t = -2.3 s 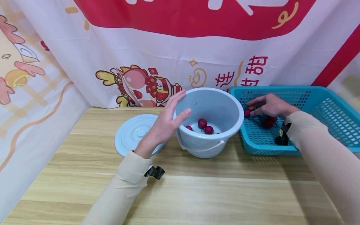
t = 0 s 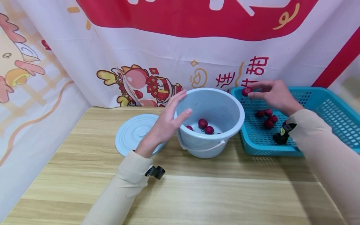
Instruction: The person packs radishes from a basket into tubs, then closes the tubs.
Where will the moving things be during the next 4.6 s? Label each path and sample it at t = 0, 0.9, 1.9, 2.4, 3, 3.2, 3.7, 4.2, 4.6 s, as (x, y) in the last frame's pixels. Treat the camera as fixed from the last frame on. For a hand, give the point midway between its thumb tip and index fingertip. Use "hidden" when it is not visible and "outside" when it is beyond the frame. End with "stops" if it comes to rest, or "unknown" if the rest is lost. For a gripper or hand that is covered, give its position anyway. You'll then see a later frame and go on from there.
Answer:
small red radish: (246, 92) (228, 83) (214, 95) (215, 97) (219, 130) stops
right hand: (244, 90) (226, 82) (212, 96) (213, 99) (213, 98) (214, 96) (233, 87) (254, 92) (258, 97)

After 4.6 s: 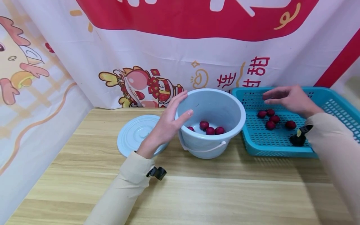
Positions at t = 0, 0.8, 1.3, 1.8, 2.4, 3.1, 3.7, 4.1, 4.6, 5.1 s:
small red radish: (262, 114) (262, 114) (261, 114) (261, 114) (261, 108) (255, 93) (235, 86) (221, 93) (214, 98) (213, 105)
right hand: (260, 97) (259, 108) (259, 113) (257, 114) (257, 108) (252, 94) (232, 87) (219, 94) (213, 99) (213, 100)

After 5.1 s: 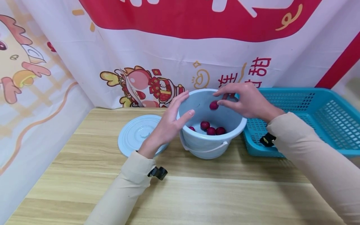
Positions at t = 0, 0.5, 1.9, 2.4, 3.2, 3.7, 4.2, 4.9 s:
small red radish: (214, 106) (215, 126) stops
small red radish: (270, 114) (270, 114) (270, 114) (270, 114) (270, 116) (268, 108) (254, 99) (235, 86)
right hand: (214, 101) (217, 99) (268, 107) (267, 112) (267, 113) (263, 107) (250, 98) (233, 86)

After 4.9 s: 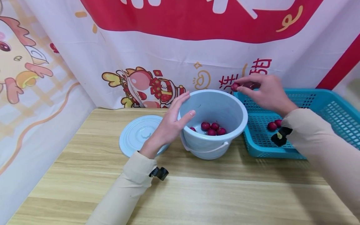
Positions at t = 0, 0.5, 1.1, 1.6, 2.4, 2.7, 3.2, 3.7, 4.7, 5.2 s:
small red radish: (235, 87) (218, 93) (211, 102) (210, 104) hidden hidden hidden hidden hidden hidden
right hand: (233, 87) (216, 92) (210, 101) (210, 103) (213, 101) (226, 93) (256, 96) (273, 102) (275, 120) (274, 116)

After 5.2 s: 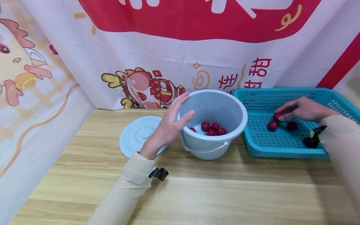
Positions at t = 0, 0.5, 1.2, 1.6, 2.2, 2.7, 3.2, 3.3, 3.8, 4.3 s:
small red radish: (278, 117) (272, 104) (254, 89) (239, 86) (216, 95) (211, 101) (211, 102) (211, 102) (209, 123) hidden
right hand: (274, 116) (269, 103) (252, 88) (237, 86) (215, 95) (209, 101) stops

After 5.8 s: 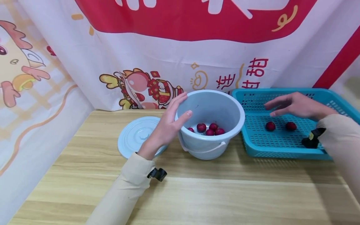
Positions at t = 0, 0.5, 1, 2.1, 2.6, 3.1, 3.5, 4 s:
small red radish: (271, 126) (271, 126) (270, 126) (259, 102) (243, 89) (225, 90) (211, 98) (210, 102)
right hand: (263, 111) (265, 120) (267, 124) (256, 101) (240, 90) (222, 91) (209, 99) (208, 103)

